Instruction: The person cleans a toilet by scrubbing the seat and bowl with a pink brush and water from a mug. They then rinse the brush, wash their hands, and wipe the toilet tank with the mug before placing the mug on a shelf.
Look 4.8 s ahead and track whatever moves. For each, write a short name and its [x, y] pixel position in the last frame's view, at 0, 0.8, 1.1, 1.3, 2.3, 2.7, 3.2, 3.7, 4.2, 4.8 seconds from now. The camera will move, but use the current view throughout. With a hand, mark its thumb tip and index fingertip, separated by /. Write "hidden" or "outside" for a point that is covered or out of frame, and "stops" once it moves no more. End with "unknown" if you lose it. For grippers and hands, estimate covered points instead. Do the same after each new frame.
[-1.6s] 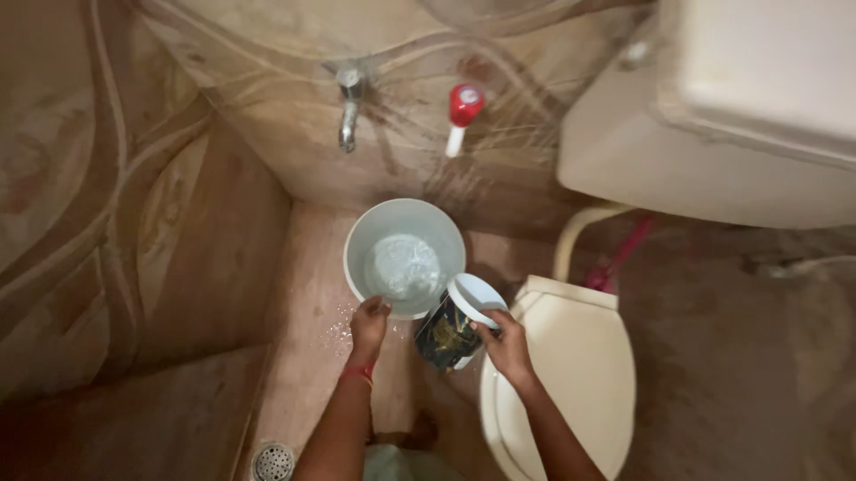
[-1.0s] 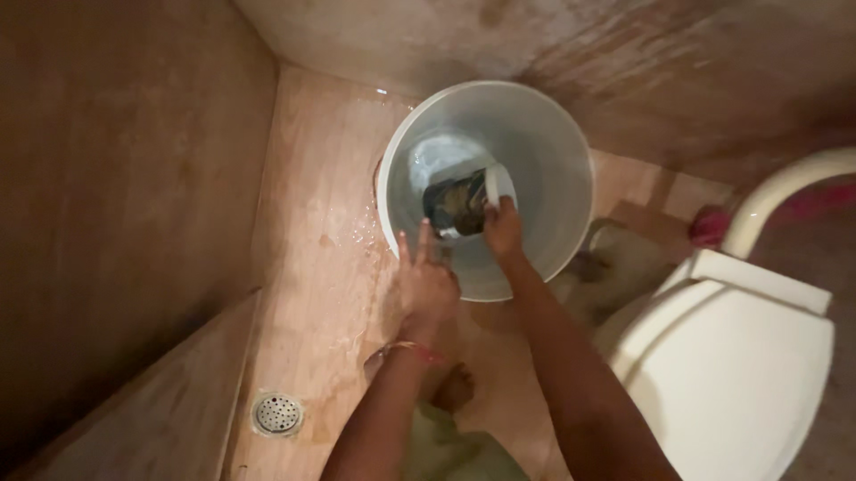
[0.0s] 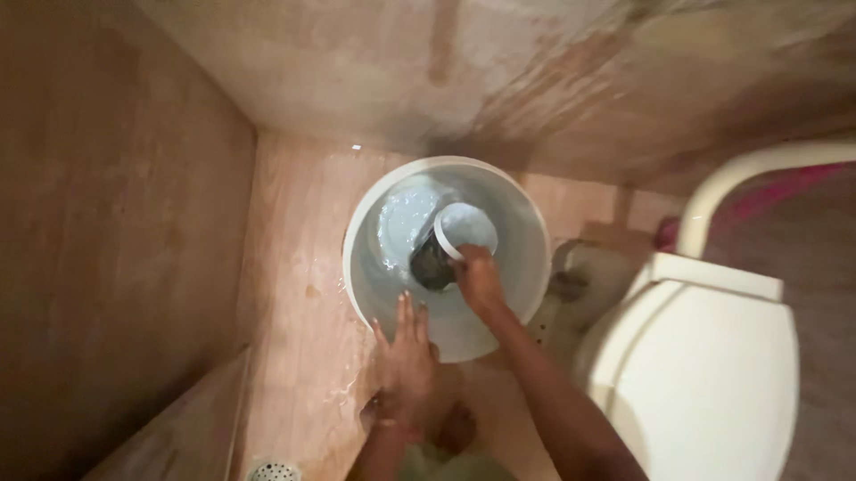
dark patterned plastic mug with white rim: [452, 246] outside outside outside hidden hidden hidden hidden outside outside
left hand: [430, 344]/[419, 302] outside/[553, 469] outside outside unknown
right hand: [456, 262]/[458, 251] outside outside outside unknown

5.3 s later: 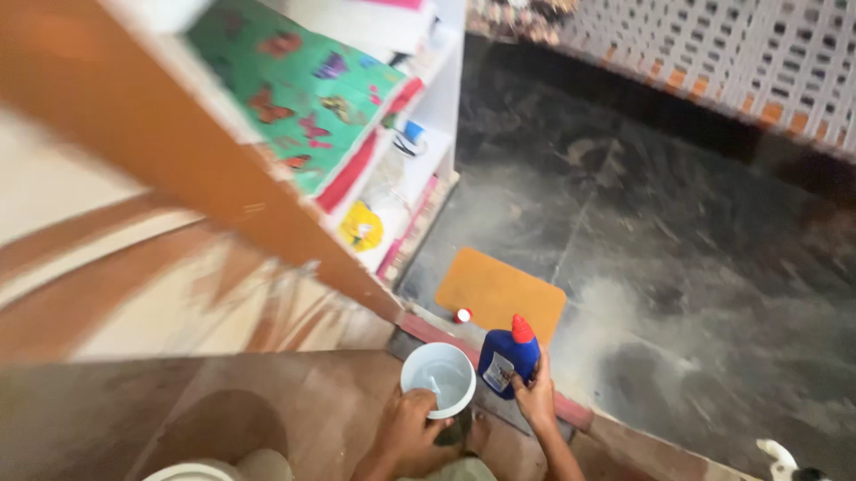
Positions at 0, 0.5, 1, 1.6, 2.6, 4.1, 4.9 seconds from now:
dark patterned plastic mug with white rim: [437, 386] [478, 350] [503, 299] [501, 305] [485, 371] hidden hidden
blue cleaner bottle with red cap: [508, 359] [574, 341] [563, 261] [535, 244] [500, 328] hidden hidden
left hand: [451, 422]/[433, 411] [492, 380]/[482, 372] [508, 328]/[509, 321] [503, 338]/[506, 331] [485, 421]/[484, 409] unknown
right hand: [513, 373]/[541, 342] [578, 349]/[611, 329] [563, 274]/[578, 254] [538, 265]/[548, 249] [527, 362]/[522, 353] unknown

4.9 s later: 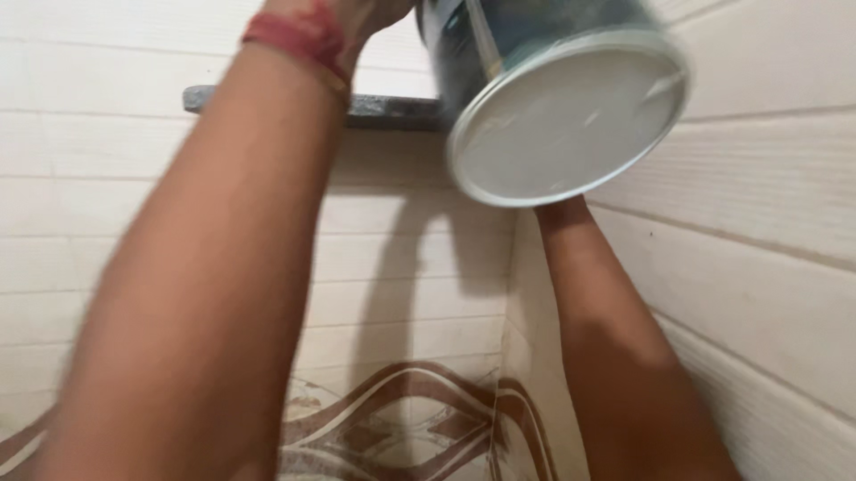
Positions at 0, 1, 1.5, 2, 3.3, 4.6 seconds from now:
dark patterned plastic mug with white rim: [548, 87] [498, 59] [236, 287] [264, 361] [232, 438] [279, 418]
left hand: [408, 6]/[413, 8] [410, 4]/outside [223, 183]/[238, 156] [322, 277]/[314, 260] [278, 349]/[278, 327] [325, 339]/[319, 318]
right hand: [496, 101]/[506, 79] [496, 135]/[502, 119] [426, 113]/[479, 98] [473, 107]/[523, 94] [299, 95]/[360, 97] [286, 108]/[297, 91]

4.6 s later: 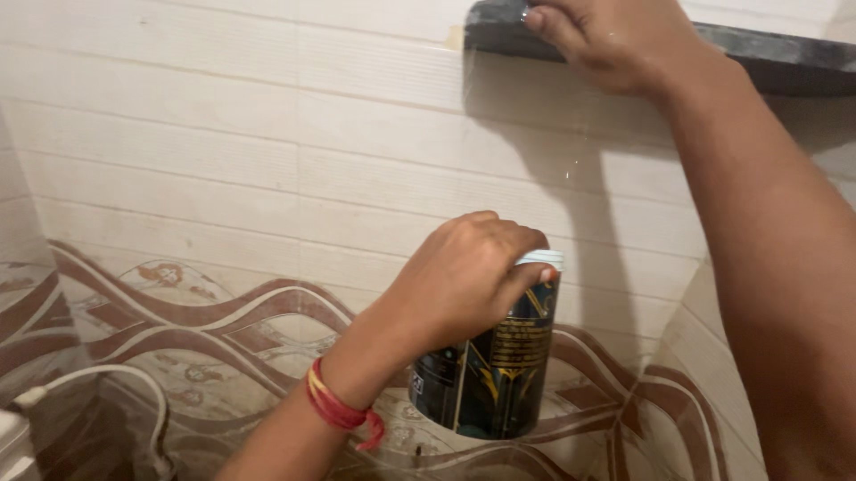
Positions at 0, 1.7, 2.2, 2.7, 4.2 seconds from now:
dark patterned plastic mug with white rim: [488, 345] [767, 74] [689, 74] [606, 74] [393, 409]
left hand: [550, 276]/[535, 254] outside unknown
right hand: [534, 22]/[536, 7] [779, 46]/[781, 57] [777, 84]/[785, 59] [768, 34]/[795, 62] [437, 104]/[420, 73]

